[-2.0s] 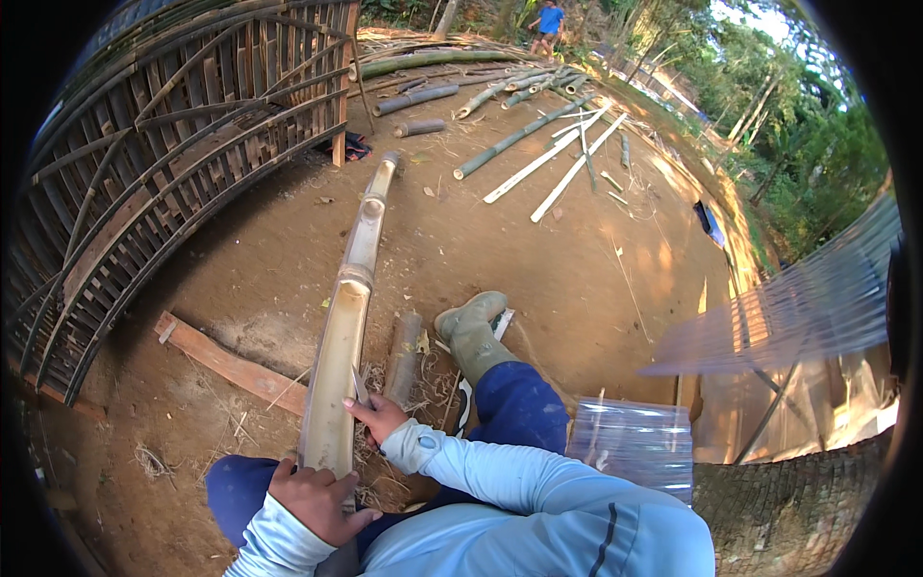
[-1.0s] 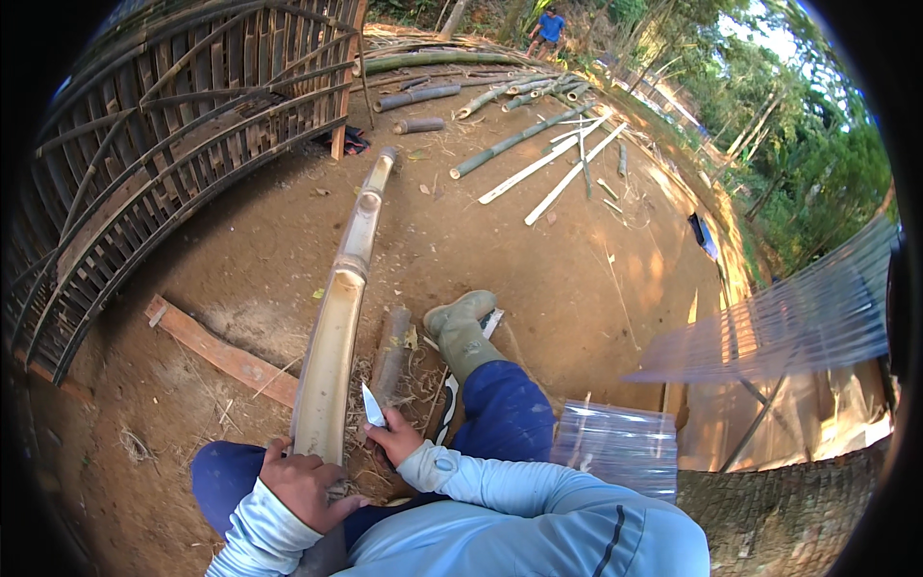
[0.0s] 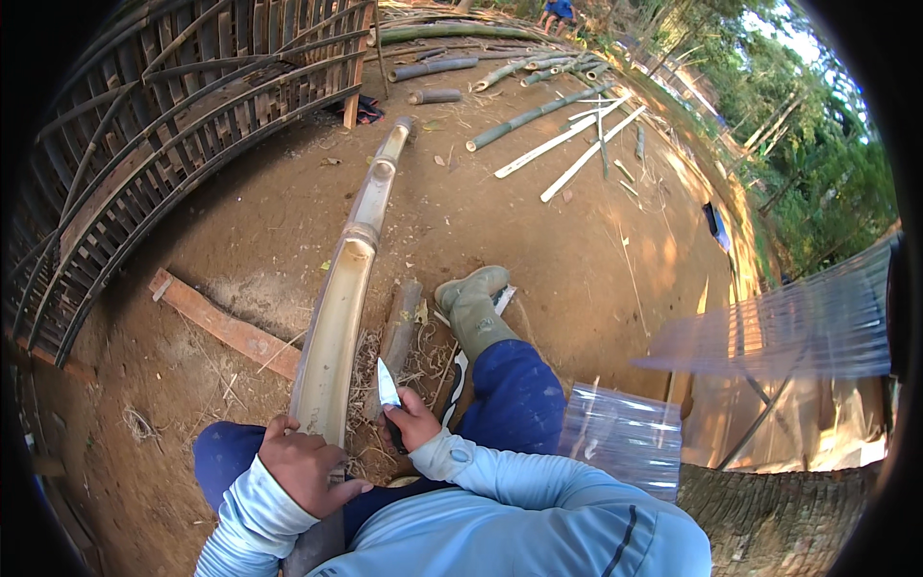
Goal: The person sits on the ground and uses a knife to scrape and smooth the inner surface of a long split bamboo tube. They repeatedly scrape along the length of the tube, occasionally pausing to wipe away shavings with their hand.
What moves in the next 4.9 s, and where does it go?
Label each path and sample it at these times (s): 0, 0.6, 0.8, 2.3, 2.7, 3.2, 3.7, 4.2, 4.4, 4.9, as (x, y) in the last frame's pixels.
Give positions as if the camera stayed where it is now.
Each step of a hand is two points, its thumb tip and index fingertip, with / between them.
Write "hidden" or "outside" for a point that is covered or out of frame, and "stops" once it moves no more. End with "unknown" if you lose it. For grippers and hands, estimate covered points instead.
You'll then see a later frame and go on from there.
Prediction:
small knife with black handle: (389, 400) (379, 397) (368, 402) (374, 410) (379, 410) (392, 388) (370, 359) (368, 320) (369, 328) (376, 297)
long split bamboo tube: (342, 303) (347, 298) (355, 292) (354, 295) (346, 297) (322, 360) (330, 404) (325, 393) (329, 391) (329, 381)
left hand: (361, 494)/(334, 468) (360, 493)/(335, 455) (337, 499)/(332, 445) (330, 464)/(336, 409) (334, 488)/(336, 437) (331, 478)/(327, 442) (342, 451)/(332, 353) (322, 329)/(327, 300) (345, 327)/(350, 305) (341, 319)/(341, 276)
right hand: (384, 406)/(382, 399) (371, 407)/(371, 402) (362, 409)/(361, 400) (367, 425)/(369, 409) (371, 422)/(374, 407) (392, 390)/(386, 386) (368, 359)/(380, 359) (368, 319)/(379, 321) (368, 326)/(379, 329) (376, 298)/(388, 299)

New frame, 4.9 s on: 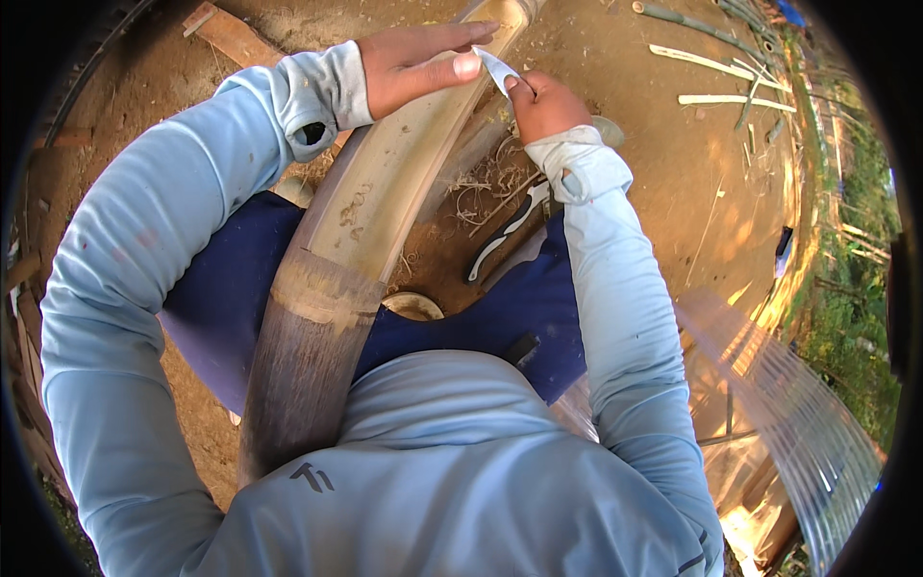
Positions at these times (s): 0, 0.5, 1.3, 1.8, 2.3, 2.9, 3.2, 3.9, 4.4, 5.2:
small knife with black handle: (505, 78) (512, 78) (507, 69) (521, 64) (509, 72) (502, 77) (501, 78) (496, 91) (490, 98) (479, 118)
left hand: (473, 78)/(483, 29) (495, 61)/(493, 46) (506, 55)/(503, 56) (514, 59)/(512, 56) (511, 52)/(494, 54) (503, 52)/(481, 56) (503, 55)/(480, 58) (493, 66)/(473, 69) (479, 76)/(460, 81) (466, 101)/(464, 99)
right hand: (507, 78)/(515, 88) (513, 79)/(518, 89) (499, 66)/(508, 76) (510, 55)/(517, 62) (505, 67)/(513, 74) (498, 74)/(507, 82) (499, 78)/(507, 88) (493, 89)/(503, 98) (489, 97)/(499, 105) (479, 115)/(491, 127)

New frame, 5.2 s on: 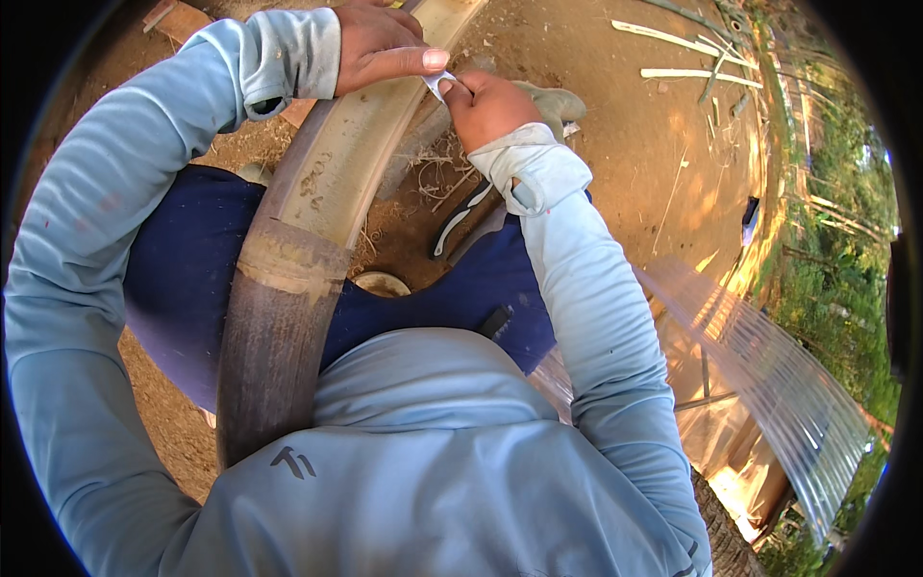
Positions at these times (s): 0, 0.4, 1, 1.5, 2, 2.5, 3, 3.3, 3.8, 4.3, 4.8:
small knife with black handle: (441, 87) (454, 59) (489, 72) (493, 71) (460, 72) (443, 67) (439, 81) (439, 83) (437, 91) (435, 99) (427, 117)
long split bamboo tube: (359, 141) (357, 132) (353, 133) (350, 133) (344, 149) (346, 145) (345, 152) (344, 153) (344, 158) (341, 163) (334, 183)
left hand: (429, 65)/(427, 67) (441, 48)/(443, 47) (403, 76)/(412, 64) (384, 65)/(437, 45) (349, 96)/(415, 80) (373, 86)/(439, 31) (367, 107)/(428, 49) (365, 108)/(425, 52) (363, 118)/(424, 62) (359, 120)/(421, 67) (344, 135)/(412, 82)
right hand: (441, 82)/(453, 95) (458, 57)/(469, 68) (489, 75)/(476, 92) (490, 74)/(478, 89) (462, 81)/(468, 66) (456, 72)/(449, 55) (450, 87)/(443, 69) (448, 90)/(443, 73) (449, 100)/(442, 79) (445, 105)/(437, 85) (440, 123)/(431, 101)

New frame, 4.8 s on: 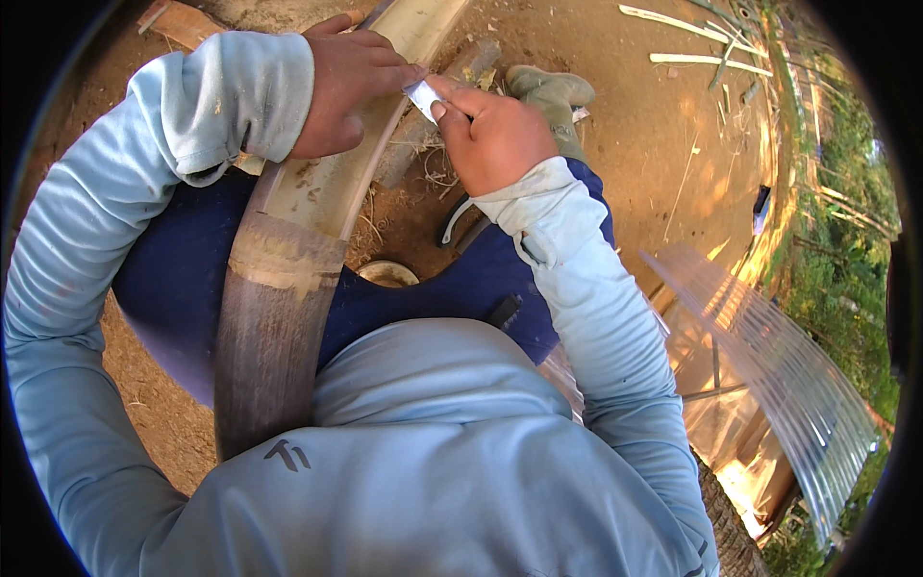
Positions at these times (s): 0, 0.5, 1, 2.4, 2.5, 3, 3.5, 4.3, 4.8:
small knife with black handle: (428, 102) (419, 123) (415, 132) (395, 176) (396, 178) (432, 101) (401, 163) (388, 201) (386, 218)
long split bamboo tube: (333, 173) (352, 163) (353, 163) (345, 192) (344, 192) (359, 149) (350, 192) (366, 118) (362, 129)
left hand: (341, 124)/(412, 68) (313, 136)/(403, 83) (337, 261)/(391, 92) (311, 281)/(374, 131) (316, 276)/(377, 131) (366, 172)/(418, 53) (303, 317)/(381, 125) (312, 312)/(353, 167) (310, 313)/(345, 189)
right hand: (442, 109)/(433, 86) (434, 130)/(422, 110) (431, 139)/(415, 118) (416, 185)/(405, 163) (414, 192)/(399, 160) (446, 109)/(438, 91) (417, 179)/(401, 146) (410, 221)/(392, 187) (408, 237)/(396, 207)

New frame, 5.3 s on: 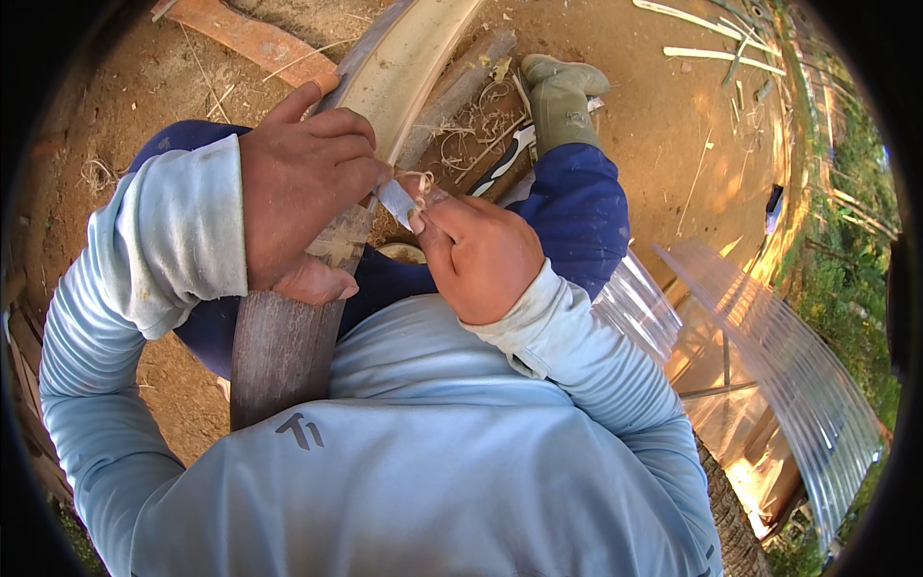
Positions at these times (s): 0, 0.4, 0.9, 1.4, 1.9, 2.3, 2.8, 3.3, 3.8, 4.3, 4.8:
small knife with black handle: (402, 205) (402, 214) (451, 193) (472, 172) (474, 109) (474, 61) (478, 44) (468, 26) (464, 38) (454, 58) (446, 76)
long split bamboo tube: (382, 107) (378, 109) (382, 93) (375, 96) (412, 56) (396, 99) (396, 90) (359, 107) (359, 111) (359, 118) (360, 128)
left hand: (327, 283)/(376, 169) (320, 279)/(382, 177) (330, 273)/(378, 137) (328, 275)/(374, 170) (366, 262)/(403, 101) (395, 186)/(433, 51) (402, 132)/(449, 27) (412, 27)/outside (411, 37)/(449, 12) (392, 56)/(434, 30) (382, 70)/(426, 46)
right hand: (425, 229)/(421, 211) (435, 236)/(419, 207) (460, 201)/(453, 173) (470, 172)/(459, 169) (469, 117)/(464, 116) (473, 70)/(478, 58) (480, 48)/(483, 29) (478, 30)/(472, 11) (472, 45)/(468, 26) (463, 66)/(457, 46) (457, 85)/(451, 60)

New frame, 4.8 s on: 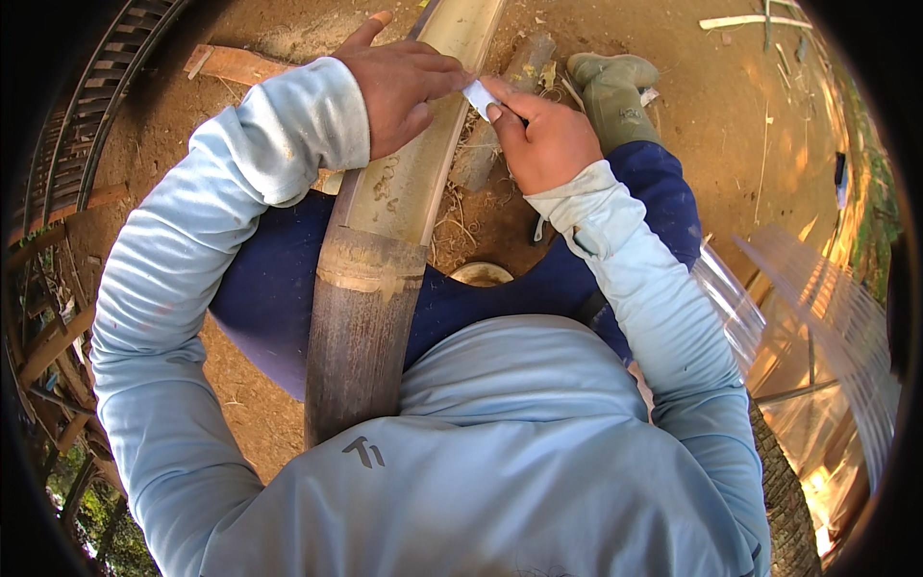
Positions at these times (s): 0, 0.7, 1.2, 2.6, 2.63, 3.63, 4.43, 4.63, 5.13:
small knife with black handle: (483, 101) (472, 140) (463, 163) (456, 228) (456, 228) (506, 211) (506, 193) (503, 195) (496, 195)
long split bamboo tube: (412, 164) (416, 179) (418, 189) (412, 149) (412, 149) (413, 130) (483, 11) outside (470, 19)
left hand: (420, 106)/(457, 73) (368, 143)/(451, 105) (360, 168)/(439, 129) (388, 281)/(426, 194) (388, 281)/(426, 196) (392, 267)/(439, 160) (444, 158)/(457, 154) (477, 124)/(502, 87) (433, 311)/(429, 198)
right hand: (495, 109)/(484, 84) (489, 152)/(475, 122) (485, 181)/(466, 140) (477, 243)/(457, 204) (477, 244)/(457, 205) (517, 221)/(507, 191) (506, 197)/(502, 173) (504, 196)/(502, 173) (495, 202)/(492, 178)

